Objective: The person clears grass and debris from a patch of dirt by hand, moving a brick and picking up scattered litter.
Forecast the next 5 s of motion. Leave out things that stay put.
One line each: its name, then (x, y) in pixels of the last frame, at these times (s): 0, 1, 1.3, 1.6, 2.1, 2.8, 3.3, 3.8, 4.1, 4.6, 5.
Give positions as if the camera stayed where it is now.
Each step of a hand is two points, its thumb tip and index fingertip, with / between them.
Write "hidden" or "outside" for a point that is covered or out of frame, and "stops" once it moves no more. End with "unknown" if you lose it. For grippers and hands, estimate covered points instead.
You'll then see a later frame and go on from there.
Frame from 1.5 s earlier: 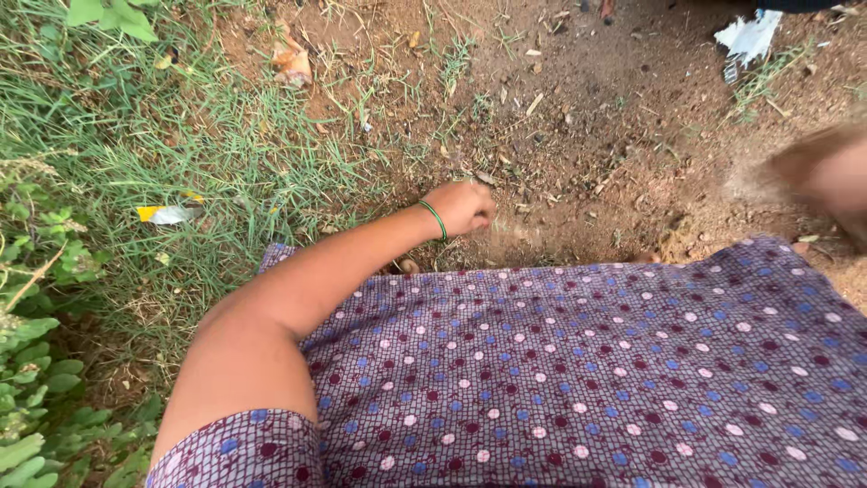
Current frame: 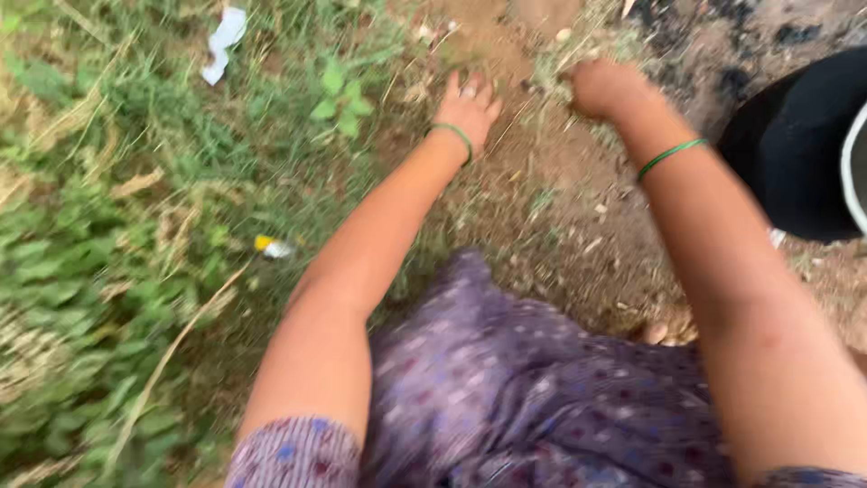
tuft of dry grass: (569, 61) outside outside outside outside (657, 17) (647, 13) (658, 25) (637, 29) (631, 40) (623, 100)
left hand: (477, 126)/(497, 88) (522, 95)/(541, 41) (507, 104)/(529, 75) (515, 51)/(531, 23) (510, 46)/(518, 38) (548, 83)/(538, 42) (537, 71)/(539, 58) (516, 87)/(522, 73) (528, 92)/(531, 83) (518, 101)/(519, 78) (525, 130)/(538, 107)
right hand: (576, 97)/(565, 73) (555, 102)/(565, 58) (561, 102)/(563, 71) (554, 64)/(580, 21) (574, 60)/(607, 54) (586, 45)/(600, 55) (614, 74)/(626, 92) (597, 78)/(618, 57) (567, 63)/(582, 76) (542, 83)/(554, 94) (558, 144)/(572, 163)

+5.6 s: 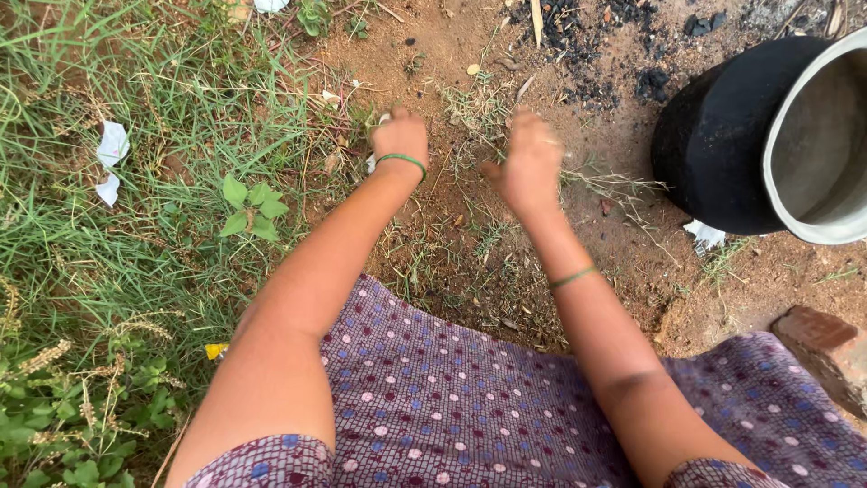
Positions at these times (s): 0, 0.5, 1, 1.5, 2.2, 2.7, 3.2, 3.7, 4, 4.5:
tuft of dry grass: (583, 180) (583, 180) (583, 180) (583, 180) (528, 164) (569, 202) (512, 206) stops
left hand: (411, 138)/(410, 129) (434, 116)/(438, 98) (443, 150)/(443, 143) (447, 153)/(441, 143) (433, 143)/(444, 122) (435, 150)/(443, 122) (419, 157)/(424, 127) (429, 169)/(430, 148) (429, 170)/(429, 146) (427, 164)/(427, 143)
right hand: (486, 167)/(529, 110) (467, 164)/(483, 130) (459, 120)/(447, 92) (442, 114)/(475, 113) (461, 132)/(467, 141) (533, 126)/(544, 156) (446, 152)/(463, 125) (446, 129)/(456, 121) (444, 136)/(453, 136) (440, 158)/(455, 131)

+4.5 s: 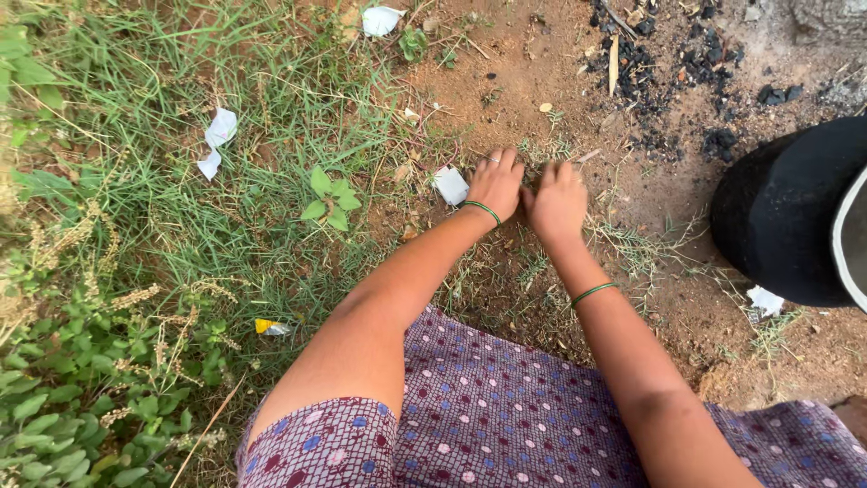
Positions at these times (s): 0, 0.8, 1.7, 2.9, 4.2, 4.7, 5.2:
left hand: (511, 188)/(515, 169) (507, 173)/(525, 142) (488, 170)/(507, 135) (499, 178)/(513, 150) (504, 268)/(518, 250) (483, 241)/(491, 237) (493, 242)/(497, 240)
right hand: (529, 186)/(550, 163) (522, 196)/(532, 192) (577, 202)/(572, 195) (540, 185)/(543, 183) (578, 274)/(588, 235) (582, 341)/(562, 328) (589, 323)/(572, 308)

